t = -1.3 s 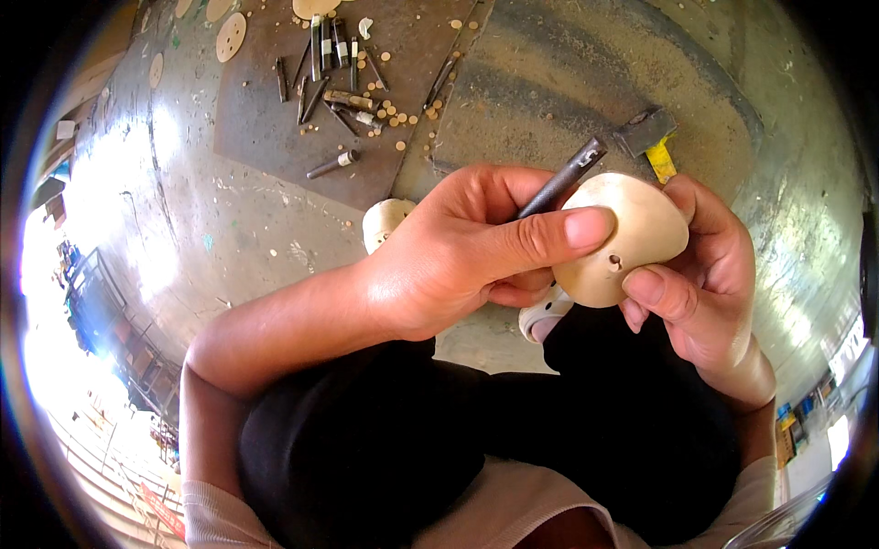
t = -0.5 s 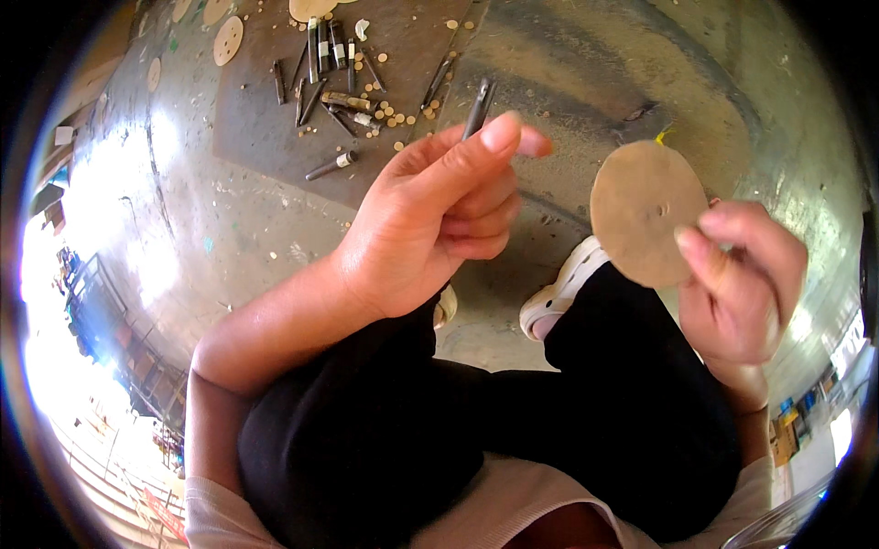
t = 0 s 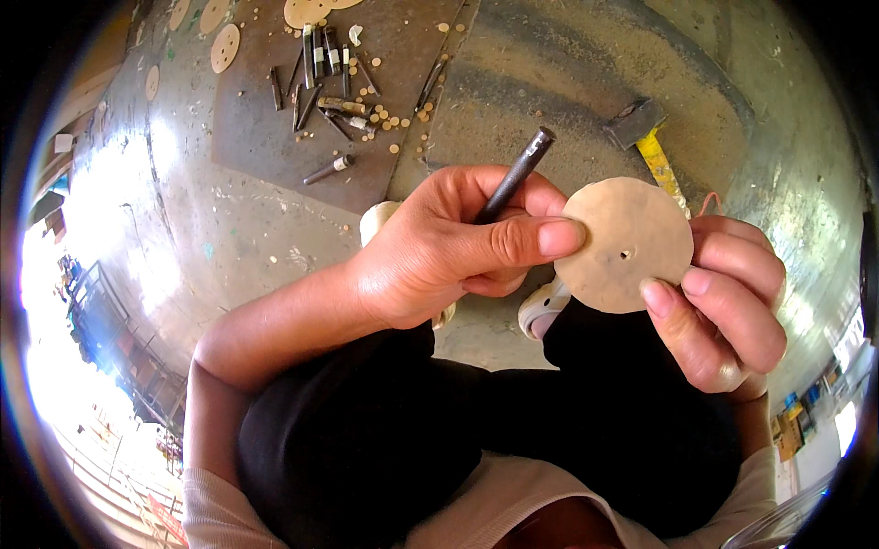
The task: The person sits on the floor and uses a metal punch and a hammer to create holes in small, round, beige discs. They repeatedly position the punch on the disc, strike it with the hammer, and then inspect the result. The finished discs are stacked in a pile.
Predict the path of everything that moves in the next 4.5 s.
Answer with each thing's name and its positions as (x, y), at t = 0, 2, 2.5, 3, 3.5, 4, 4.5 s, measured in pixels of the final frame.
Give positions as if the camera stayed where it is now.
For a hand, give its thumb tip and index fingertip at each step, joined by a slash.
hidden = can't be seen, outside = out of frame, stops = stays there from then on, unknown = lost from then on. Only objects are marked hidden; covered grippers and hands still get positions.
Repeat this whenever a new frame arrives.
small beige disc: (624, 246) (523, 152) (474, 93) (436, 120) (438, 99) (444, 26) (496, 48)
dark metal punch: (515, 176) (378, 71) stops
large beige disc with two holes: hidden outside outside outside outside (579, 21) (643, 81)
left hand: (563, 226)/(569, 236) (511, 152)/(486, 148) (456, 97)/(450, 109) (415, 124)/(417, 135) (418, 103)/(419, 114) (410, 38)/(447, 18) (456, 58)/(495, 50)
right hand: (664, 275)/(674, 297) (557, 133)/(557, 135) (559, 74)/(562, 70) outside outside (630, 36)/(619, 33) (685, 97)/(670, 87)

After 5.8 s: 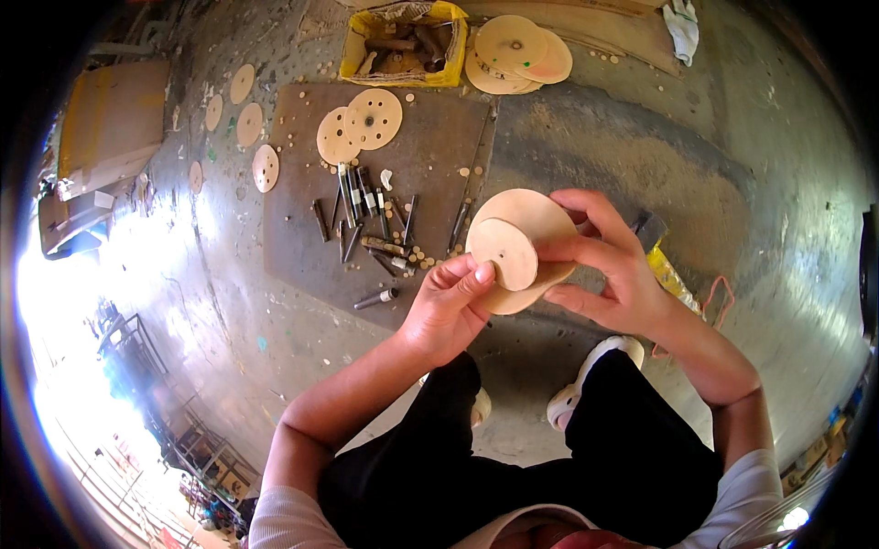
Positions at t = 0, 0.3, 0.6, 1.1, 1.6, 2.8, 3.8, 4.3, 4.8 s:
small beige disc: (504, 254) (496, 230) (493, 239) (464, 245) (481, 244) (469, 235) (433, 274) (417, 300) (431, 294)
large beige disc with two holes: (523, 250) (500, 227) (499, 231) (471, 237) (489, 235) (483, 223) (432, 248) (405, 276) (417, 272)
large beige disc with green dot: (511, 45) (511, 45) (516, 42) (581, 9) (554, 46) (649, 67) (451, 272) (428, 296) (442, 293)
large beige disc with reddish mark: (543, 56) (543, 56) (543, 56) (543, 56) (560, 50) (653, 71) (441, 273) (421, 298) (435, 292)
bunch of large beige discs: hidden hidden hidden (517, 49) (517, 49) (517, 49) (515, 49) (514, 35) (540, 36)
left hand: (481, 266)/(500, 261) (472, 241)/(486, 242) (468, 250)/(478, 253) (443, 256)/(458, 251) (458, 254)/(471, 251) (449, 247)/(456, 243) (416, 287)/(423, 282) (402, 315)/(412, 309) (417, 310)/(426, 303)
right hand: (552, 293)/(548, 245) (536, 81)/(544, 60) (519, 72)/(526, 57) (589, 28)/(592, 20) (571, 61)/(569, 55) (677, 87)/(680, 55) (517, 71)/(525, 46) (534, 50)/(547, 53) (555, 33)/(561, 23)

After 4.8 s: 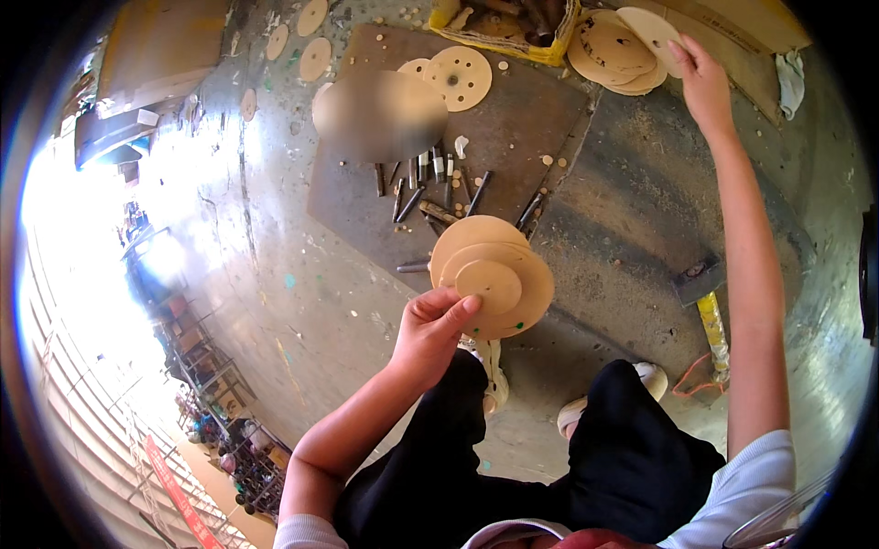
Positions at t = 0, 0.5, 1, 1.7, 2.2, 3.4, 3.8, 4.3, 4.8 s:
bunch of large beige discs: (652, 38) (679, 44) (664, 49) (642, 7) (623, 35) (676, 23) (620, 38) (710, 40) (630, 43)
right hand: (671, 41)/(676, 32) (709, 50)/(713, 24) (698, 62)/(700, 38) (668, 39)/(665, 12) (628, 58)/(621, 34) (703, 19)/outside (625, 74)/(609, 52) (725, 48)/(721, 19) (629, 62)/(630, 53)

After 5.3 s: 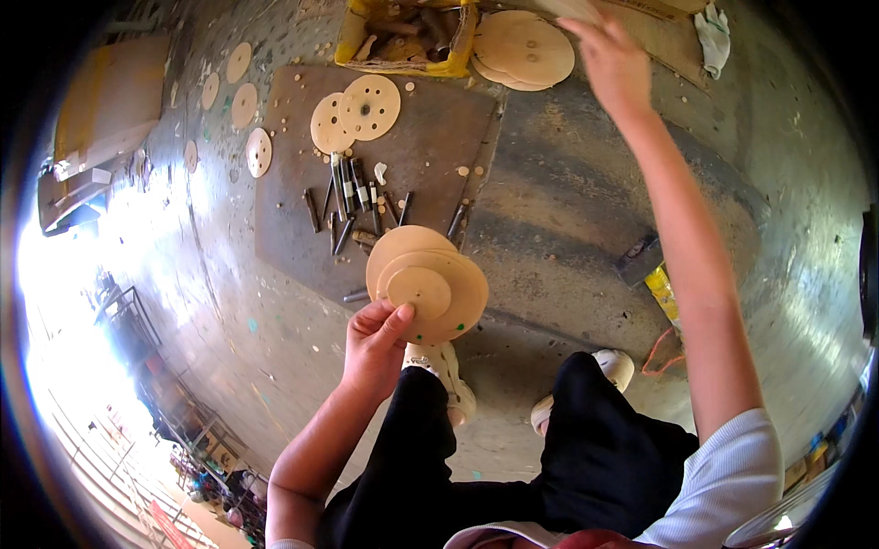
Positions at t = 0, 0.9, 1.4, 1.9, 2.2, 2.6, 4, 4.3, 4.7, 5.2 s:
small beige disc: (419, 294) (418, 296) (420, 294) (413, 295) (413, 293) (402, 297) (447, 308) (466, 317) (513, 306) (551, 294)
large beige disc with two holes: (415, 272) (413, 273) (416, 272) (411, 275) (409, 270) (400, 273) (463, 220) (512, 49) stops
large beige disc with green dot: (435, 294) (434, 295) (437, 294) (430, 297) (431, 294) (423, 298) (503, 228) (522, 32) stops
large beige disc with reddish mark: (424, 290) (423, 292) (427, 290) (420, 292) (420, 289) (410, 293) (473, 260) hidden hidden hidden
bunch of large beige discs: (569, 8) (602, 30) (521, 39) (580, 23) (577, 35) (544, 47) (525, 54) stops
left hand: (402, 310)/(407, 305) (404, 311)/(409, 306) (407, 309)/(410, 303) (395, 311)/(400, 307) (396, 308)/(400, 302) (388, 313)/(392, 305) (423, 325)/(433, 321) (445, 331)/(458, 327) (498, 322)/(495, 318) (546, 295)/(534, 284)
right hand: (571, 44)/(566, 25) (621, 27)/(623, 4) (503, 69)/(503, 54) (613, 15)/(609, 9) (617, 25)/(608, 19) (591, 30)/(579, 26) (509, 221)/(480, 172) (593, 115)/(574, 100) (511, 332)/(530, 311) (561, 295)/(560, 277)

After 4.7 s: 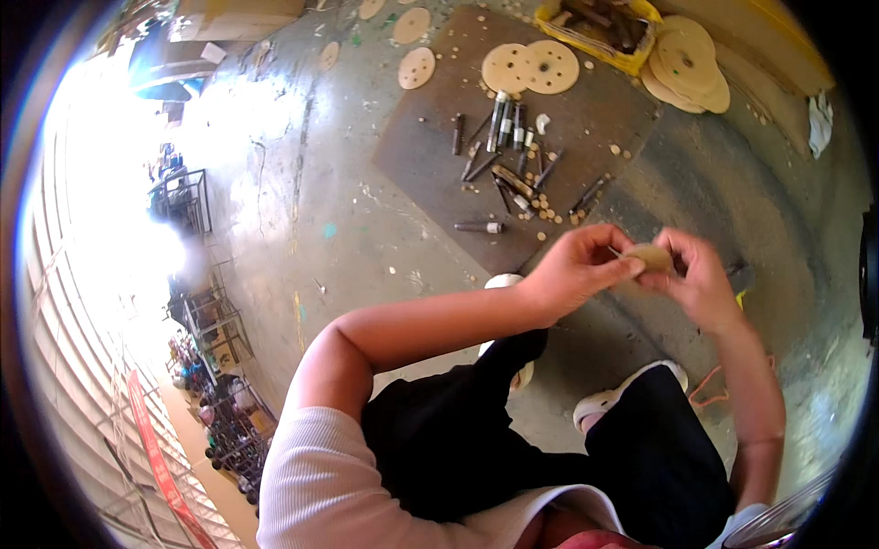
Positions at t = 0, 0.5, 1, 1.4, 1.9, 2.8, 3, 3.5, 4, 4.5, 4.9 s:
small beige disc: (648, 258) (668, 270) (629, 264) (623, 260) (637, 289) (645, 285) (639, 286) (636, 279) (676, 203) (714, 201) (598, 141)
left hand: (637, 265)/(630, 266) (666, 267)/(656, 257) (623, 261)/(612, 250) (613, 261)/(602, 248) (627, 292)/(621, 275) (634, 289)/(626, 271) (634, 291)/(625, 274) (625, 275)/(618, 262) (526, 309)/(516, 315) (474, 186)/(474, 184) (460, 136)/(462, 143)
right hand: (639, 282)/(657, 270) (678, 271)/(676, 260) (644, 262)/(630, 250) (633, 256)/(625, 248) (644, 283)/(625, 275) (648, 289)/(647, 277) (642, 290)/(647, 282) (642, 279)/(645, 274) (689, 198)/(692, 194) (720, 195)/(719, 192) (606, 137)/(606, 131)

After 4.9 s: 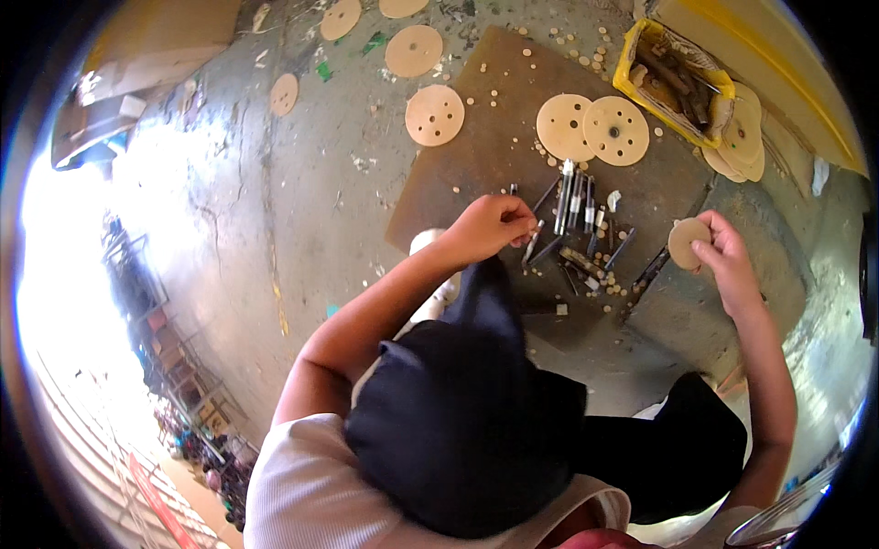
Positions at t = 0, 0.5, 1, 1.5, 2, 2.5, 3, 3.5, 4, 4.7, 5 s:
small beige disc: (689, 243) (618, 236) (574, 224) (563, 215) (559, 215) (564, 215) (560, 210) (530, 206) (526, 234) (520, 198) (520, 189)
large beige disc with center and side holes: (413, 51) (413, 51) (413, 51) (432, 52) (397, 68) (412, 74) stops
left hand: (534, 223)/(532, 228) (470, 169)/(473, 171) (398, 88)/(390, 86) (425, 62)/(406, 54) (374, 74)/(390, 55) (378, 80)/(392, 57) (441, 106)/(442, 113) (516, 232)/(516, 217) (517, 244)/(520, 234) (502, 195)/(521, 195) (505, 184)/(525, 184)
right hand: (699, 241)/(697, 232) (624, 234)/(623, 225) (578, 219)/(578, 212) (569, 211)/(568, 206) (565, 211)/(564, 206) (569, 211)/(570, 205) (564, 206)/(563, 202) (535, 206)/(538, 199) (525, 235)/(532, 232) (545, 180)/(548, 185) (541, 173)/(550, 182)

